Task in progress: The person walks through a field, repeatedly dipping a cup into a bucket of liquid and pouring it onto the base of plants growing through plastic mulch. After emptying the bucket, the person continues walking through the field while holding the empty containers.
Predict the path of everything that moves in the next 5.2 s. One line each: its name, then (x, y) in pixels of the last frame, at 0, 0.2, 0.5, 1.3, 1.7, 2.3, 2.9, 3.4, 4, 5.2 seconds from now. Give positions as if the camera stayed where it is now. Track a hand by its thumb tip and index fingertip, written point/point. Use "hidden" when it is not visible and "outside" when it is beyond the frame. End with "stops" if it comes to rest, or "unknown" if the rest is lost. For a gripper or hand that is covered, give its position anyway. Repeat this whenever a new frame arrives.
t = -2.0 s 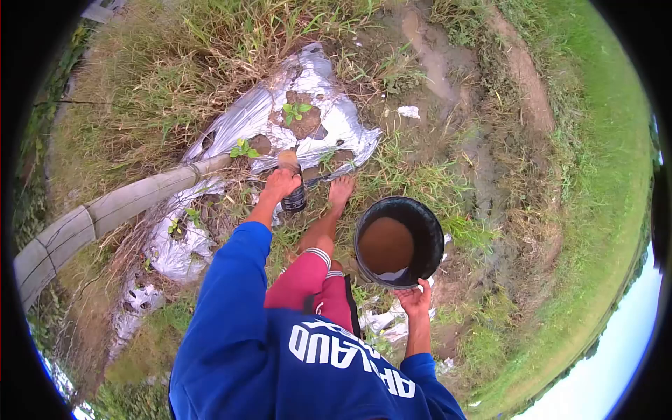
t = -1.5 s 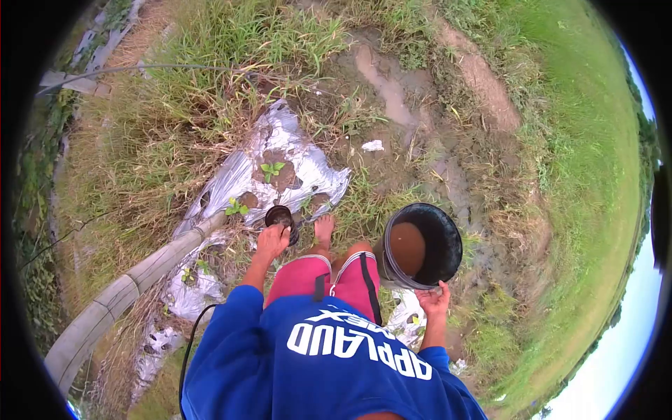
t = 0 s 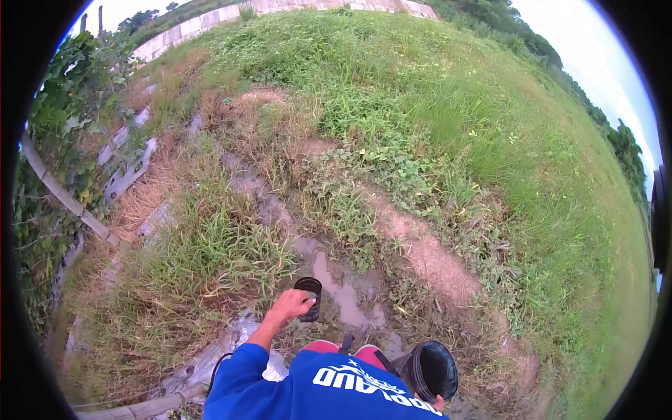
small black cup: (309, 297) (326, 274) (348, 226) (348, 140) (318, 128) (287, 114) (276, 109) (239, 91) (220, 103) (126, 161)
black plastic bucket: (428, 372) (435, 359) (449, 310) (458, 149) (425, 119) (359, 87) (325, 70) (298, 62) (244, 60) (141, 137)
left hand: (314, 301)/(306, 300) (332, 276)/(324, 276) (353, 227)/(346, 231) (352, 138)/(348, 146) (321, 124)/(320, 132) (286, 110)/(288, 117) (273, 106)/(276, 112) (239, 89)/(241, 94) (216, 102)/(220, 106) (126, 159)/(129, 160)
right hand: (426, 394)/(436, 394) (444, 380)/(421, 379) (439, 335)/(457, 331) (478, 150)/(472, 160) (446, 117)/(439, 124) (376, 84)/(368, 92) (338, 67)/(340, 68) (309, 59)/(313, 61) (250, 55)/(254, 62) (144, 124)/(148, 129)

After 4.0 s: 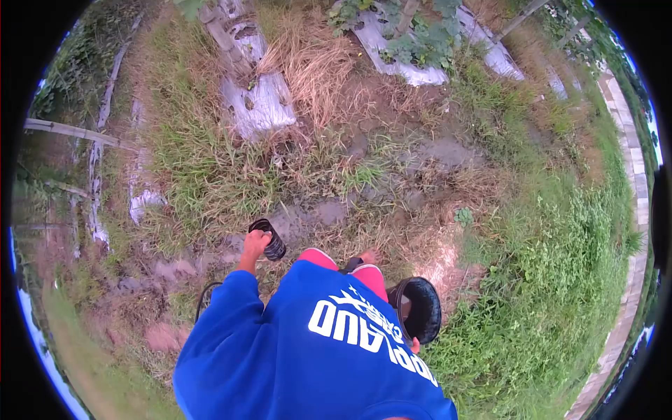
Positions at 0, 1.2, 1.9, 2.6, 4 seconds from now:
small black cup: (269, 239) (270, 51) (267, 48) (259, 46) outside
black plastic bucket: (416, 311) (374, 55) (323, 29) (292, 21) outside
left hand: (271, 234)/(265, 239) (273, 50)/(269, 57) (267, 44)/(267, 51) (255, 44)/(257, 50) outside
right hand: (405, 333)/(395, 328) (392, 55)/(388, 66) (339, 17)/(342, 26) (306, 6)/(309, 11) outside

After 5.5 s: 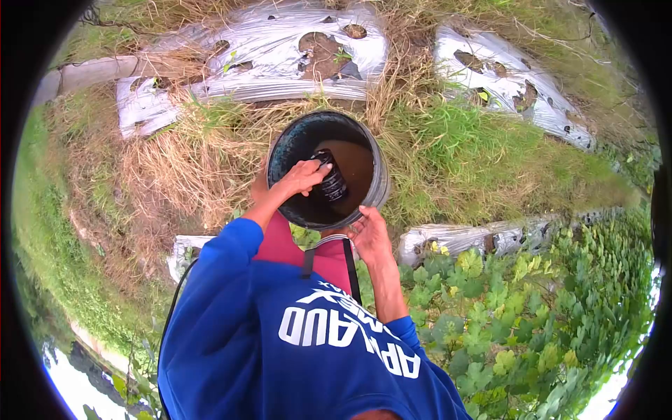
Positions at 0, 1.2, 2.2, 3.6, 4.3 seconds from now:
small black cup: (329, 176) (361, 180) (346, 93) (493, 107) (543, 126)
black plastic bucket: (328, 171) (371, 186) (419, 170) (489, 212) (529, 212)
left hand: (329, 171)/(321, 174) (361, 200)/(354, 197) (357, 85)/(347, 88) (503, 112)/(494, 103) (549, 131)/(541, 124)
right hand: (364, 208)/(360, 206) (403, 213)/(399, 212) (444, 212)/(436, 214) (492, 244)/(483, 241) (531, 241)/(523, 239)

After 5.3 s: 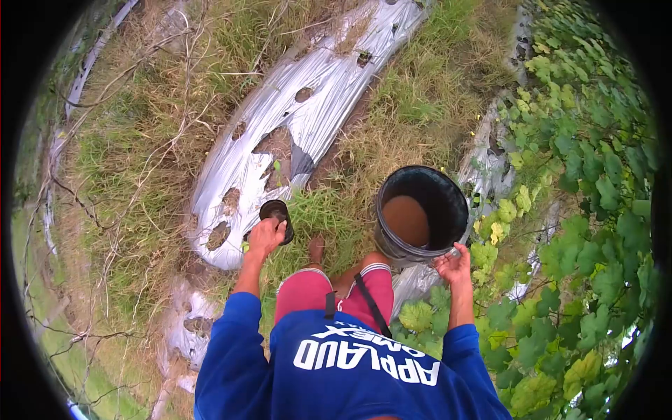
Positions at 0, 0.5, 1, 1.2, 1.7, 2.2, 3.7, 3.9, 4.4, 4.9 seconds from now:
small black cup: (276, 220) (349, 148) (391, 87) (390, 76) (404, 44) (456, 63) (488, 28) (473, 19) (438, 25) (436, 13)
black plastic bucket: (421, 214) (456, 182) (477, 147) (477, 127) (468, 75) (463, 40) (501, 43) (501, 42) (492, 37) (493, 23)
left hand: (284, 223)/(276, 228) (359, 149)/(347, 156) (400, 79)/(388, 82) (398, 63)/(385, 65) (414, 50)/(406, 53) (456, 58)/(450, 64) (496, 33)/(491, 36) (481, 23)/(476, 27) (439, 19)/(434, 24) (443, 14)/(439, 18)
right hand: (457, 243)/(443, 246) (481, 203)/(467, 209) (506, 166)/(493, 176) (506, 144)/(496, 153) (496, 90)/(497, 96) (497, 51)/(494, 55) (520, 50)/(516, 55) (521, 48)/(517, 53) (517, 44)/(515, 49) (519, 30)/(517, 35)

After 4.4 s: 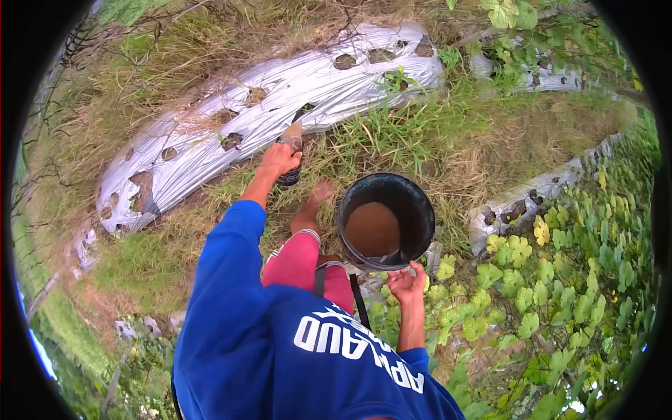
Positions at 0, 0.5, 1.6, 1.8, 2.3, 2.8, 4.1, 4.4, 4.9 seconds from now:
small black cup: (289, 163) (294, 145) (396, 103) (415, 96) (497, 109) (539, 116) (552, 99) (567, 103) (567, 101)
black plastic bucket: (385, 222) (419, 200) (477, 206) (486, 204) (522, 191) (546, 181) (572, 160) (580, 155) (583, 141)
left hand: (299, 154)/(288, 158) (303, 151)/(292, 155) (412, 92)/(396, 90) (425, 94)/(409, 94) (504, 114)/(491, 111) (543, 125)/(535, 122) (556, 98)/(548, 95) (571, 106)/(564, 104) (571, 98)/(565, 94)
right hand: (413, 262)/(402, 264) (451, 245)/(437, 247) (493, 239)/(482, 239) (501, 237)/(489, 238) (533, 223)/(521, 223) (559, 210)/(547, 208) (580, 180)/(575, 180) (589, 175)/(583, 174) (593, 158)/(588, 159)

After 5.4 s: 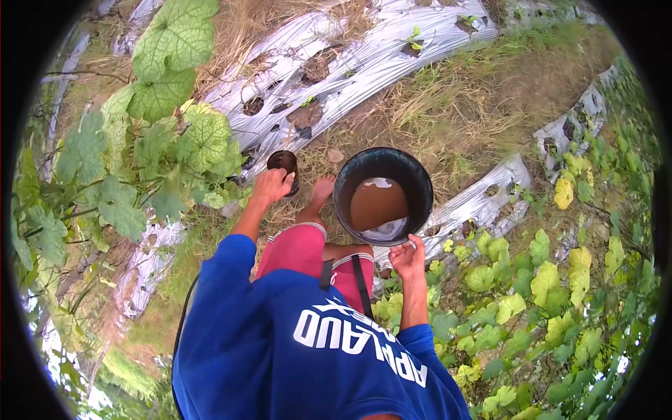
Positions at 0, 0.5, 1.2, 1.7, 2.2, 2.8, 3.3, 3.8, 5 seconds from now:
small black cup: (282, 170) (346, 162) (434, 84) (441, 68) (510, 57) (526, 136) (530, 131) (548, 99) (520, 46)
black plastic bucket: (382, 196) (444, 167) (502, 131) (509, 98) (524, 82) (561, 99) (573, 105) (577, 102) (572, 86)
left hand: (293, 177)/(282, 181) (356, 164)/(343, 168) (444, 70)/(430, 71) (451, 66)/(436, 68) (515, 64)/(508, 66) (529, 120)/(518, 123) (534, 119)/(524, 120) (553, 111)/(547, 108) (525, 45)/(518, 47)
right hand: (413, 235)/(404, 242) (478, 200)/(469, 204) (528, 162)/(521, 167) (539, 128)/(535, 135) (549, 109)/(544, 113) (583, 128)/(580, 130) (591, 134)/(588, 136) (592, 126)/(588, 128) (592, 107)/(587, 109)

